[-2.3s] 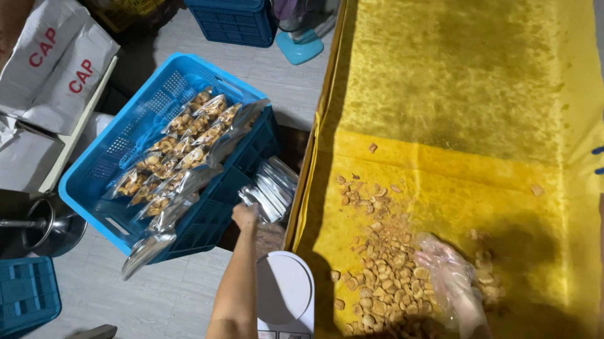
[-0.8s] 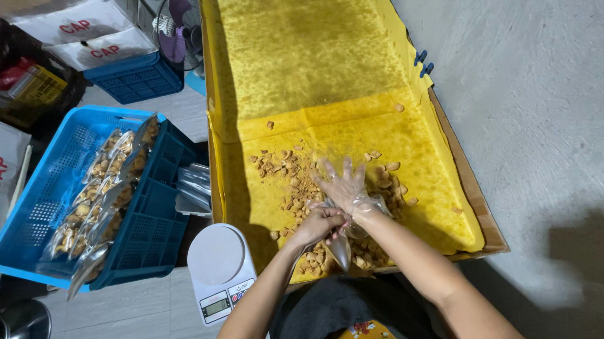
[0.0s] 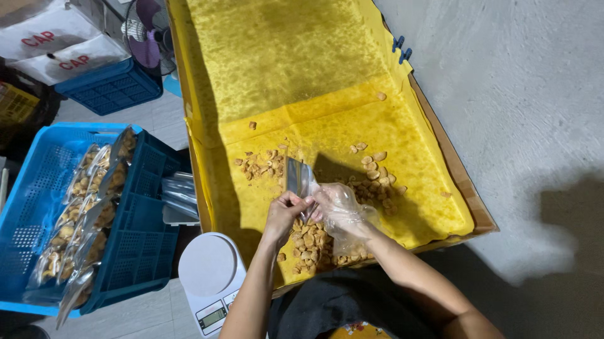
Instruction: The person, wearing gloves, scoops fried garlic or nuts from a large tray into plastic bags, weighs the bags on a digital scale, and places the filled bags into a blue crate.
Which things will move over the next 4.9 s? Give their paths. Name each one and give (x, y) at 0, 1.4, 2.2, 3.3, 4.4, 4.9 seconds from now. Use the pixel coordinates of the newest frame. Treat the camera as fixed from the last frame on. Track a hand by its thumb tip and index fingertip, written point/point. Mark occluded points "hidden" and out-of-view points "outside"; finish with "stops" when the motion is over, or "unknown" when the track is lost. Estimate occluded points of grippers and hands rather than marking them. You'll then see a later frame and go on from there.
clear and silver zip pouch: (300, 186) (311, 184) (295, 192) (291, 197) (230, 211) (238, 211)
left hand: (308, 201)/(303, 205) (265, 190)/(250, 170) (260, 187)/(260, 186) (273, 194)/(278, 183) (221, 224)/(218, 197) (226, 225)/(225, 198)
right hand: (319, 201)/(313, 189) (340, 179)/(333, 177) (373, 212)/(342, 189) (280, 194)/(277, 171) (339, 223)/(324, 202) (332, 214)/(346, 199)

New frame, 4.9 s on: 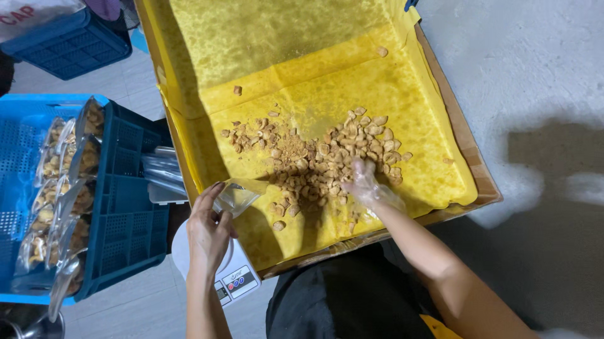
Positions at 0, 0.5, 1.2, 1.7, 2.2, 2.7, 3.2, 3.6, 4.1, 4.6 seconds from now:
clear and silver zip pouch: (238, 198) (244, 203) (279, 194) (273, 196) (334, 170) (332, 161) (278, 185) (283, 190) (321, 182) (347, 162)
handful of golden fried snack pieces: hidden hidden hidden (343, 173) (357, 144) (333, 157) (276, 187) (281, 193) (320, 186) (348, 164)
left hand: (226, 214)/(222, 184) (234, 220)/(229, 189) (268, 208)/(268, 180) (263, 214)/(261, 182) (340, 176)/(328, 141) (336, 172)/(327, 146) (268, 200)/(262, 171) (271, 206)/(267, 178) (314, 201)/(313, 162) (359, 171)/(345, 146)
right hand: (338, 191)/(352, 174) (307, 176)/(293, 186) (333, 188)/(322, 148) (338, 185)/(336, 160) (375, 115)/(359, 108) (350, 135)/(332, 122) (345, 201)/(362, 164) (351, 213)/(345, 185) (394, 137)/(381, 140) (371, 134)/(359, 125)

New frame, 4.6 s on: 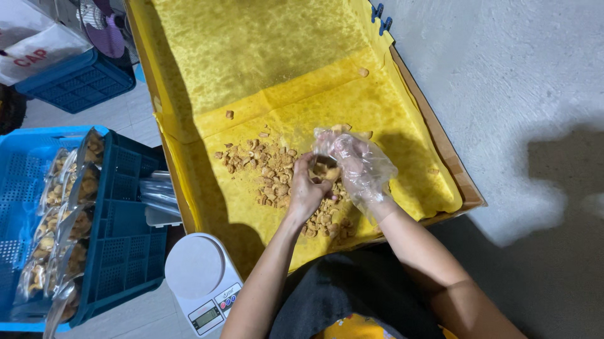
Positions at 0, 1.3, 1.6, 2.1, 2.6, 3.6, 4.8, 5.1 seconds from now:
clear and silver zip pouch: (324, 170) (278, 193) (299, 173) (314, 165) (284, 203) (260, 223) (290, 206) (268, 210)
handful of golden fried snack pieces: (325, 172) (276, 193) (297, 176) (314, 163) (282, 203) (259, 223) (288, 206) (267, 211)
left hand: (335, 178)/(321, 155) (269, 207)/(272, 177) (297, 187)/(296, 153) (316, 182)/(310, 152) (275, 216)/(280, 188) (253, 236)/(255, 207) (277, 217)/(282, 192) (262, 220)/(261, 191)
right hand: (337, 141)/(329, 134) (310, 160)/(313, 143) (345, 118)/(327, 112) (326, 125)/(323, 115) (372, 157)/(368, 152) (347, 180)/(347, 164) (399, 146)/(391, 147) (391, 181)/(386, 178)

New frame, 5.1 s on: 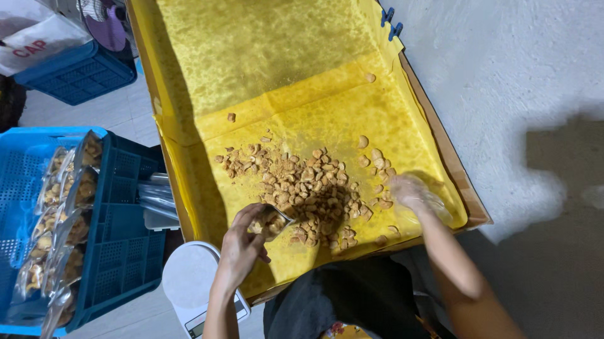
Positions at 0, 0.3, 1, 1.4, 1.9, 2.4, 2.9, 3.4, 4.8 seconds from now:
clear and silver zip pouch: (270, 223) (264, 226) (264, 231) (286, 214) (281, 232) (249, 256) (245, 253) (277, 222) (216, 254)
handful of golden fried snack pieces: (269, 225) (262, 227) (262, 233) (284, 216) (281, 233) (249, 258) (244, 254) (277, 224) (218, 255)
left hand: (264, 234)/(264, 204) (253, 242)/(255, 208) (257, 244)/(257, 215) (285, 227)/(280, 200) (269, 247)/(275, 216) (236, 275)/(238, 239) (232, 272)/(234, 235) (263, 236)/(270, 208) (201, 279)/(201, 243)
right hand: (397, 189)/(392, 185) (342, 171)/(331, 163) (333, 185)/(332, 172) (308, 209)/(294, 191) (358, 169)/(351, 159) (324, 168)/(316, 154) (330, 144)/(321, 146) (292, 218)/(279, 197) (282, 173)/(294, 166)

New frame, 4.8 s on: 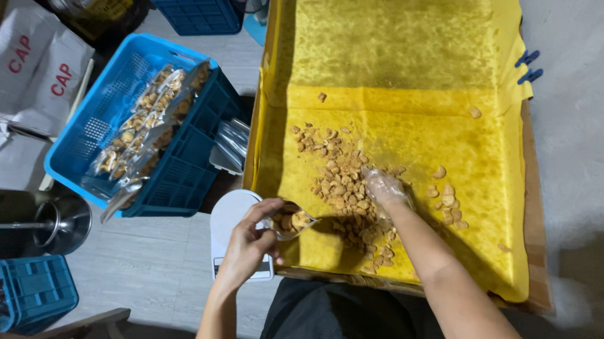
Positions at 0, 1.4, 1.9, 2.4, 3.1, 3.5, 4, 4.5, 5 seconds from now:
clear and silver zip pouch: (291, 221) (201, 233) (194, 233) (188, 236) (268, 187) (348, 181) (307, 188) (287, 208) (307, 199)
handful of golden fried snack pieces: (292, 222) (198, 231) (192, 231) (187, 235) (269, 196) (348, 188) (310, 191) (289, 209) (307, 200)
left hand: (270, 236)/(281, 205) (171, 243)/(174, 211) (162, 228)/(160, 228) (188, 265)/(158, 217) (231, 151)/(222, 159) (317, 154)/(312, 143) (318, 217)/(283, 174) (300, 232)/(267, 198) (315, 226)/(282, 185)
right hand: (360, 173)/(372, 171) (348, 178)/(348, 168) (348, 177)/(347, 168) (350, 187)/(349, 180) (325, 227)/(314, 218) (378, 202)/(360, 188) (403, 257)/(371, 233) (386, 180)/(384, 177) (384, 176)/(381, 160)

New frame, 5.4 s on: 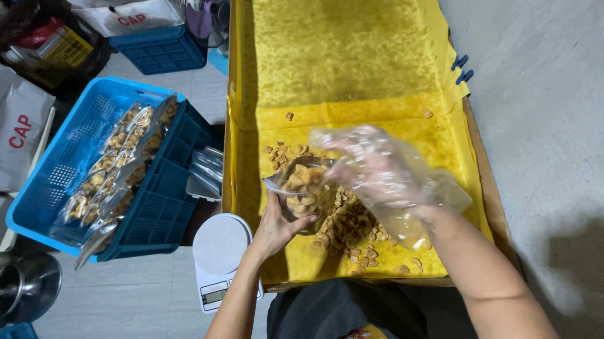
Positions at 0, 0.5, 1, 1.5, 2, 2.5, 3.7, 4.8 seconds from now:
clear and silver zip pouch: (305, 191) (341, 186) (331, 179) (295, 238) (292, 261) (312, 269) (93, 190) (78, 224)
handful of golden fried snack pieces: (305, 192) (341, 187) (331, 182) (296, 248) (293, 269) (310, 277) (97, 190) hidden
left hand: (315, 219)/(278, 169) (349, 216)/(309, 162) (317, 163)/(307, 159) (282, 188)/(270, 194) (275, 211)/(272, 196) (333, 221)/(329, 211) (33, 201)/(60, 175) (65, 219)/(57, 200)
right hand: (325, 182)/(319, 152) (360, 216)/(347, 199) (358, 200)/(344, 194) (341, 176)/(334, 187) (300, 203)/(294, 200) (336, 214)/(332, 211) (305, 235)/(314, 219) (326, 249)/(328, 237)

